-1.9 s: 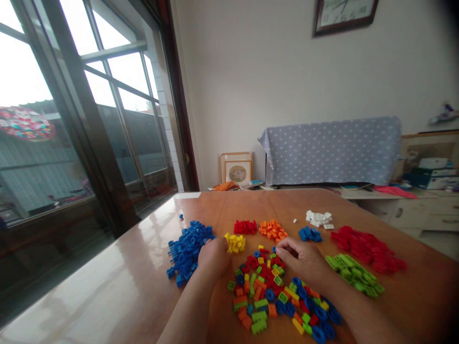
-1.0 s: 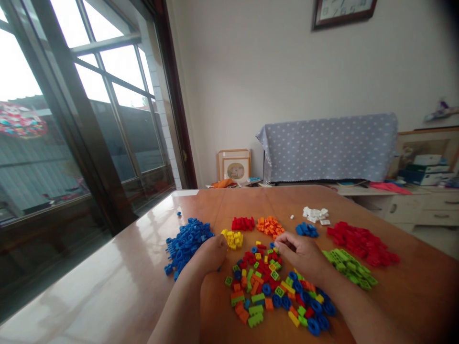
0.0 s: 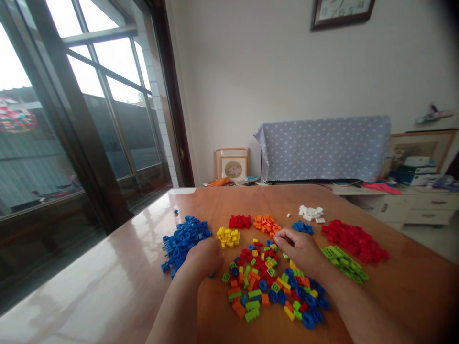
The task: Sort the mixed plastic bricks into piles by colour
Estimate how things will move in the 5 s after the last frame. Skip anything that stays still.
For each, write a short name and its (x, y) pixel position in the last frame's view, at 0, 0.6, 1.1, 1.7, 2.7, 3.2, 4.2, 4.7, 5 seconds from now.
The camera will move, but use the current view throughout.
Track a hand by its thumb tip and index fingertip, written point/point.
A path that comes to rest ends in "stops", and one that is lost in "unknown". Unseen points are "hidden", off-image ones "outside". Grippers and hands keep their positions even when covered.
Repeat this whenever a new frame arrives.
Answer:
left hand: (220, 258)/(221, 259) (240, 256)/(245, 260) (248, 260)/(256, 262) (246, 249)/(248, 251) (225, 236)/(229, 236) (249, 251)/(257, 231) (253, 252)/(260, 246) (252, 251)/(257, 249) (252, 253)/(256, 253)
right hand: (277, 239)/(277, 246) (268, 258)/(262, 252) (271, 260)/(268, 261) (264, 251)/(262, 248) (272, 241)/(267, 236) (264, 252)/(254, 234) (267, 251)/(258, 247) (268, 253)/(262, 256) (267, 253)/(259, 253)

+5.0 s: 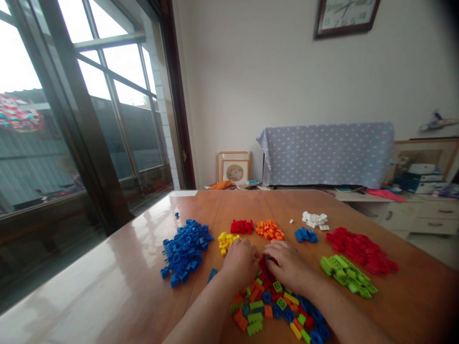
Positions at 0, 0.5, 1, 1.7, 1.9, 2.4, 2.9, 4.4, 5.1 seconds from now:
small yellow brick: hidden (269, 266) (269, 266) (269, 266) (269, 266) (269, 266) hidden (233, 240) hidden
left hand: (255, 260)/(259, 260) (222, 240)/(228, 236) (221, 240)/(227, 236) (256, 265)/(262, 270) (256, 265)/(262, 270) (256, 259)/(261, 264) (261, 263)/(263, 266) (232, 244)/(236, 241) (259, 269)/(266, 273)
right hand: (270, 261)/(262, 261) (270, 257)/(264, 255) (274, 255)/(268, 251) (276, 267)/(270, 265) (276, 267)/(273, 267) (275, 266)/(272, 267) (272, 264)/(267, 263) (280, 263)/(276, 265) (289, 282)/(286, 280)

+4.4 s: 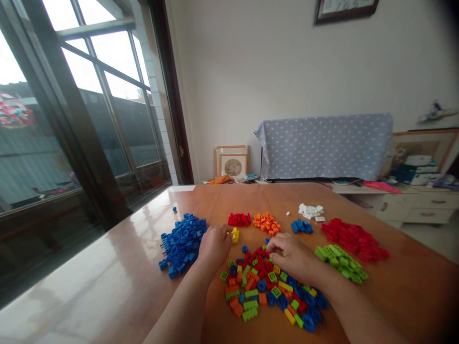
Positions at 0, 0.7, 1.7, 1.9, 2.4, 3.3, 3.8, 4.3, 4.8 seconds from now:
small yellow brick: hidden hidden hidden hidden hidden (293, 262) (283, 255) (272, 248) (265, 247)
small yellow brick: (277, 269) (276, 268) (261, 245) (235, 226) (225, 230) hidden hidden hidden hidden
left hand: (229, 236)/(232, 234) (255, 260)/(261, 263) (256, 250)/(259, 245) (234, 232)/(236, 227) (224, 233)/(227, 228) (270, 267)/(275, 264) (266, 270)/(274, 269) (269, 266)/(273, 248) (265, 257)/(269, 251)
right hand: (276, 254)/(272, 255) (284, 271)/(281, 270) (265, 243)/(263, 246) (270, 238)/(267, 239) (275, 233)/(272, 238) (292, 246)/(294, 249) (291, 260)/(294, 261) (275, 253)/(274, 251) (269, 253)/(268, 247)

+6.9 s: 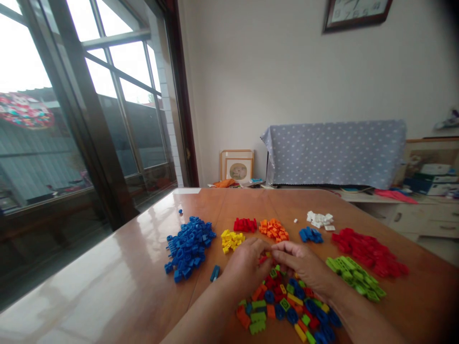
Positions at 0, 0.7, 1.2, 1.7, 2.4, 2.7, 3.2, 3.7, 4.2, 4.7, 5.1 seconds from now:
long yellow brick: (307, 278) (307, 278) (307, 278) (307, 278) (298, 272) (281, 264) (269, 257) (222, 229) (225, 232) (224, 233) hidden
left hand: (267, 260)/(271, 255) (217, 247)/(222, 245) (218, 242)/(223, 238) (222, 240)/(225, 235) (250, 257)/(255, 256) (270, 272)/(275, 266) (263, 259)/(267, 258) (220, 232)/(220, 233) (222, 235)/(225, 235) (222, 235)/(225, 232) (239, 240)/(243, 236)
right hand: (274, 252)/(272, 257) (283, 243)/(280, 248) (287, 239)/(284, 246) (295, 238)/(295, 247) (302, 272)/(304, 275) (286, 264)/(288, 270) (279, 253)/(280, 258) (282, 247)/(284, 254) (285, 244)/(285, 250) (289, 240)/(288, 247) (286, 259)/(288, 263)

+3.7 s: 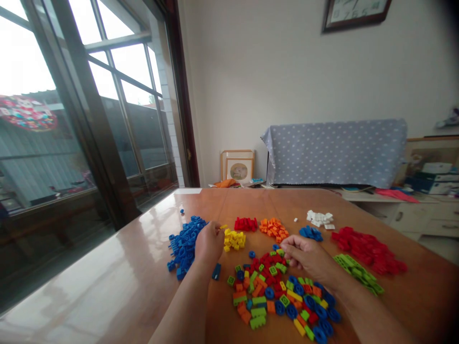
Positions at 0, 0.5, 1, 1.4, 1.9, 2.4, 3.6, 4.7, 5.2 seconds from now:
small yellow brick: (283, 286) (283, 286) (283, 286) (283, 286) (282, 279) (282, 273) (272, 259) (230, 233) hidden
left hand: (221, 231)/(222, 232) (224, 234)/(226, 234) (223, 234)/(226, 231) (240, 239)/(243, 235) (248, 247)/(253, 245) (253, 251)/(259, 251) (268, 264)/(270, 263) (231, 235)/(231, 234) (237, 235)/(238, 235)
right hand: (282, 245)/(284, 252) (285, 242)/(284, 248) (289, 238)/(288, 245) (286, 257)/(288, 260) (288, 288)/(286, 284) (289, 277)/(285, 276) (278, 262)/(277, 263) (282, 251)/(280, 255) (288, 264)/(286, 266)

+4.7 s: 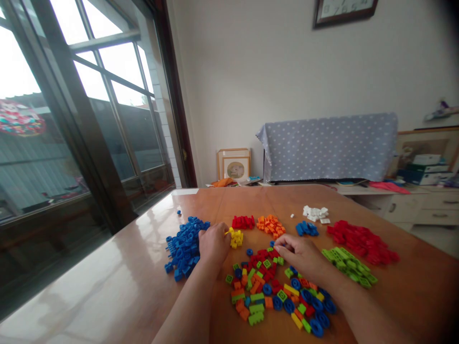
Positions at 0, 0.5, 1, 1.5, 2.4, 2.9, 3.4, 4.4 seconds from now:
long yellow brick: (291, 290) (291, 290) hidden hidden (274, 260) (271, 252) (234, 226) (231, 232)
left hand: (228, 235)/(228, 233) (234, 234)/(234, 234) (248, 242)/(250, 244) (251, 246)/(254, 249) (265, 262)/(269, 259) (268, 261)/(269, 260) (233, 230)/(232, 229) (230, 234)/(231, 232)
right hand: (278, 248)/(277, 251) (285, 260)/(283, 262) (300, 288)/(289, 283) (291, 276)/(287, 275) (282, 266)/(280, 267) (274, 259)/(275, 262) (276, 249)/(276, 251) (275, 254)/(273, 254)

